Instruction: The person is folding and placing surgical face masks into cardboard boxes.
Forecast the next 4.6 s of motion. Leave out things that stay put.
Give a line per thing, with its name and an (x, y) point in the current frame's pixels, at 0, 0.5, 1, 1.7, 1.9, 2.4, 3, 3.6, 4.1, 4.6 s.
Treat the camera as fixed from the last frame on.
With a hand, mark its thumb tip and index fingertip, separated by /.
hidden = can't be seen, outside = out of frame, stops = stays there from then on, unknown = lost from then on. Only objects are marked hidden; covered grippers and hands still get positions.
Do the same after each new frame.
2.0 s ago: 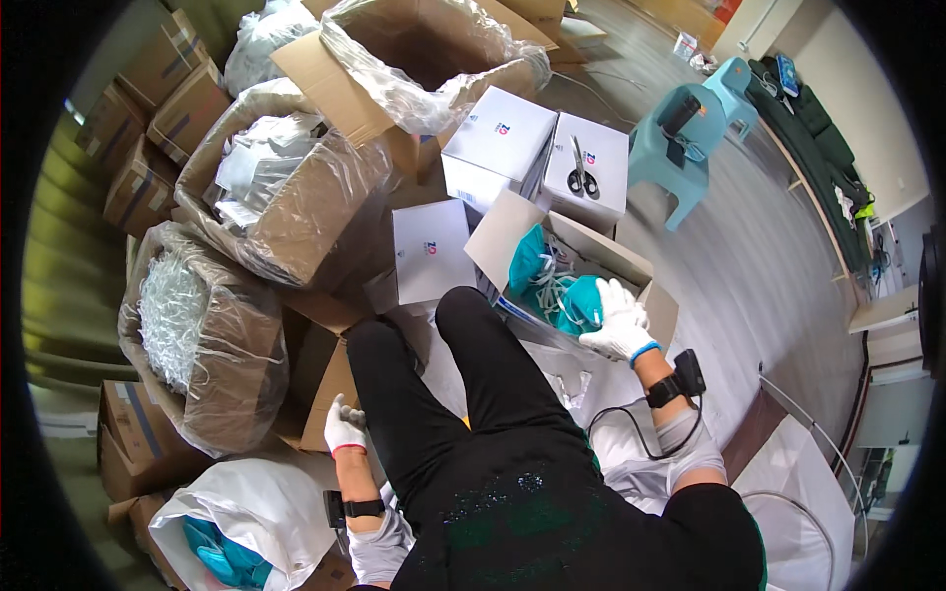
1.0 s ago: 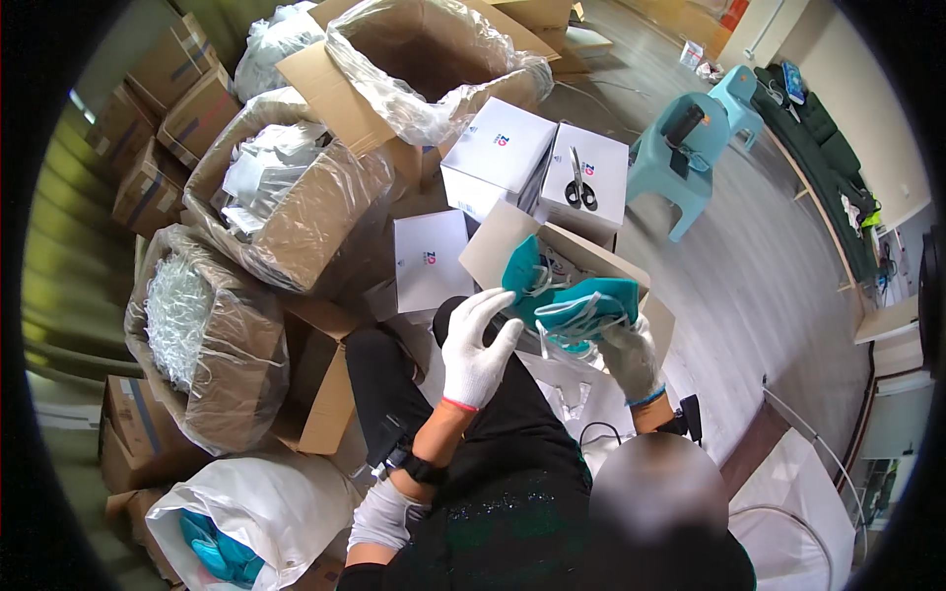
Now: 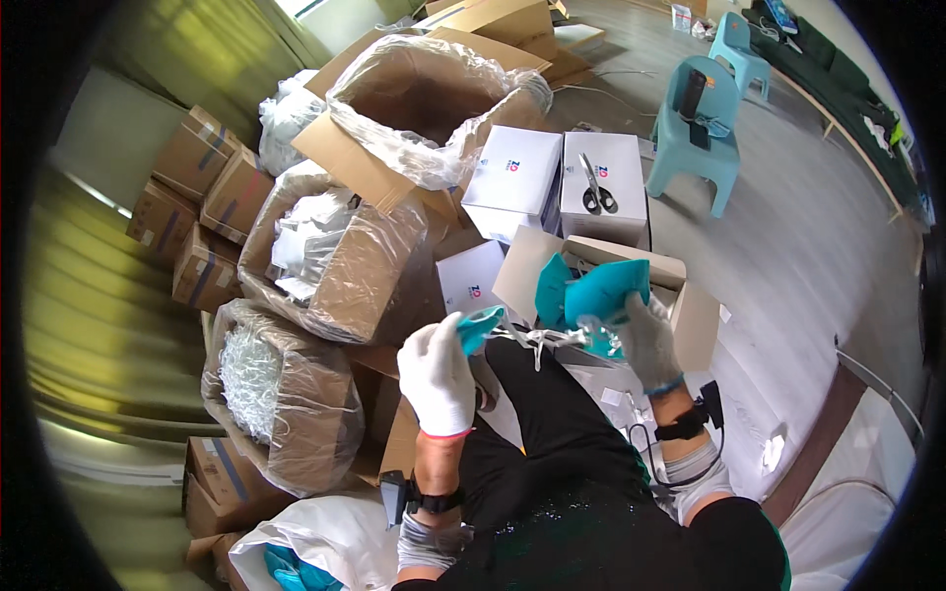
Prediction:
bunch of teal face masks: (603, 291) (521, 356) (480, 331) (462, 325) (460, 332) (455, 348) (437, 361) (399, 362) (543, 208) (421, 361)
left hand: (456, 341)/(458, 318) (493, 352)/(494, 329) (478, 352)/(476, 346) (445, 359)/(463, 333) (473, 348)/(466, 338) (480, 352)/(479, 346) (425, 387)/(436, 402) (399, 368)/(413, 367) (457, 402)/(452, 437) (439, 380)/(434, 359)
right hand: (626, 301)/(612, 290) (535, 341)/(522, 344) (516, 350)/(513, 337) (493, 349)/(483, 334) (493, 359)/(492, 354) (506, 275)/(507, 282) (443, 366)/(429, 366) (441, 336)/(433, 350) (457, 256)/(445, 254) (443, 355)/(450, 371)

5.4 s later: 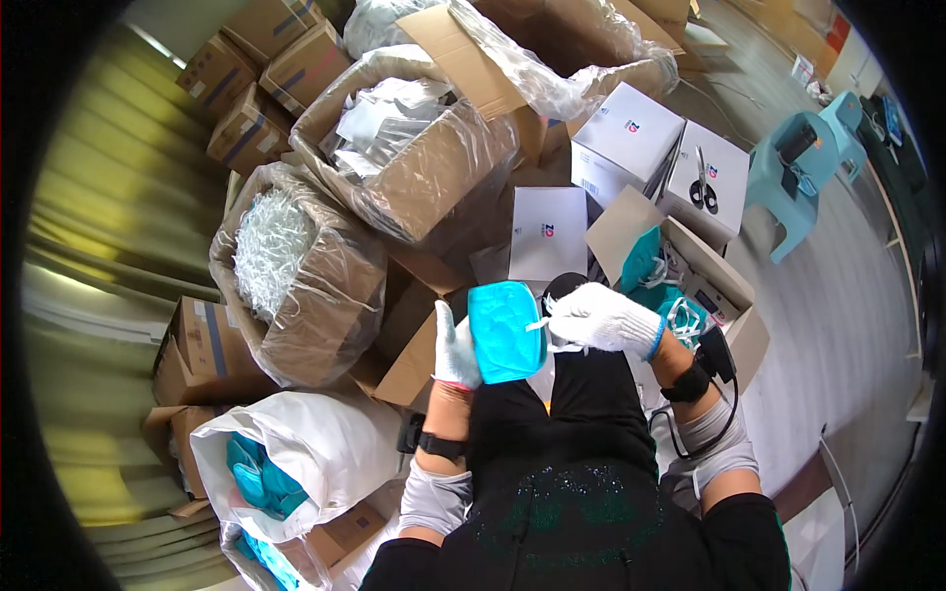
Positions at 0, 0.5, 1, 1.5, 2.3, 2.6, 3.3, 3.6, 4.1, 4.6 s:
bunch of teal face masks: (506, 331) (509, 317) (526, 286) (546, 295) (512, 319) (515, 326) (494, 309) (509, 309) (512, 306) (514, 318)
left hand: (438, 301)/(506, 291) (475, 311)/(488, 290) (491, 322)/(483, 300) (528, 371)/(544, 359) (468, 301)/(457, 273) (466, 312)/(459, 269) (460, 299)/(466, 283) (457, 300)/(481, 300) (476, 306)/(476, 300) (459, 284)/(457, 278)
right hand: (556, 328)/(571, 330) (555, 302)/(553, 306) (565, 277)/(555, 279) (571, 276)/(567, 264) (555, 347)/(547, 343) (568, 332)/(558, 329) (551, 316)/(544, 301) (555, 320)/(547, 321) (563, 326)/(549, 308) (551, 318)/(547, 323)

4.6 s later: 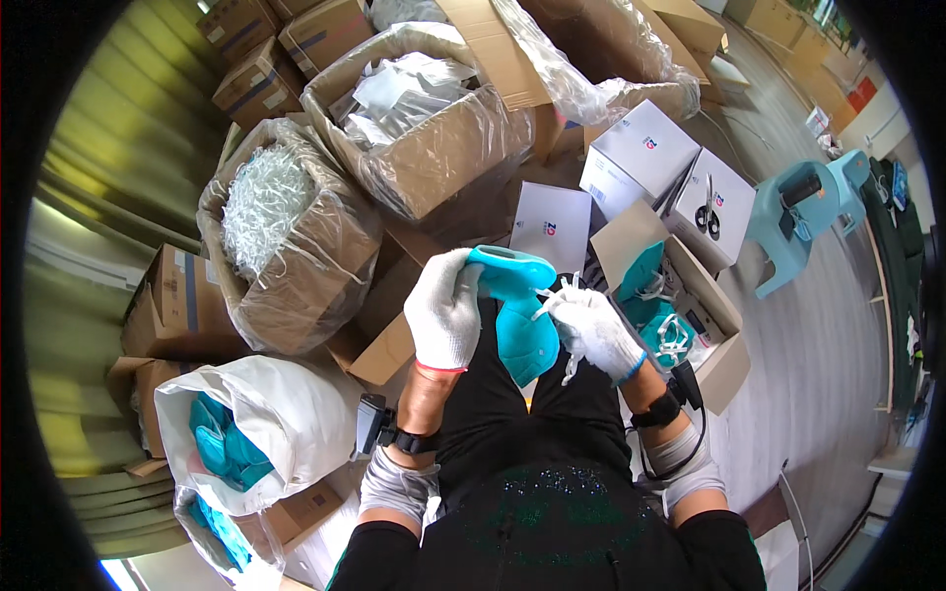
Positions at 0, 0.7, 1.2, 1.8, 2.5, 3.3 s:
bunch of teal face masks: (519, 307) (535, 295) (539, 294) (510, 282) (515, 290) (183, 440)
bunch of white elastic mask straps: hidden hidden hidden (529, 325) (561, 245) (610, 285)
left hand: (472, 264)/(471, 257) (496, 312)/(481, 262) (483, 315)/(527, 317) (484, 273)/(485, 269) (530, 304)/(527, 285) (199, 441)/(191, 441)
right hand: (553, 313)/(548, 318) (590, 293)/(582, 286) (579, 300)/(576, 305) (528, 354)/(512, 327) (573, 203)/(568, 216) (628, 249)/(624, 266)

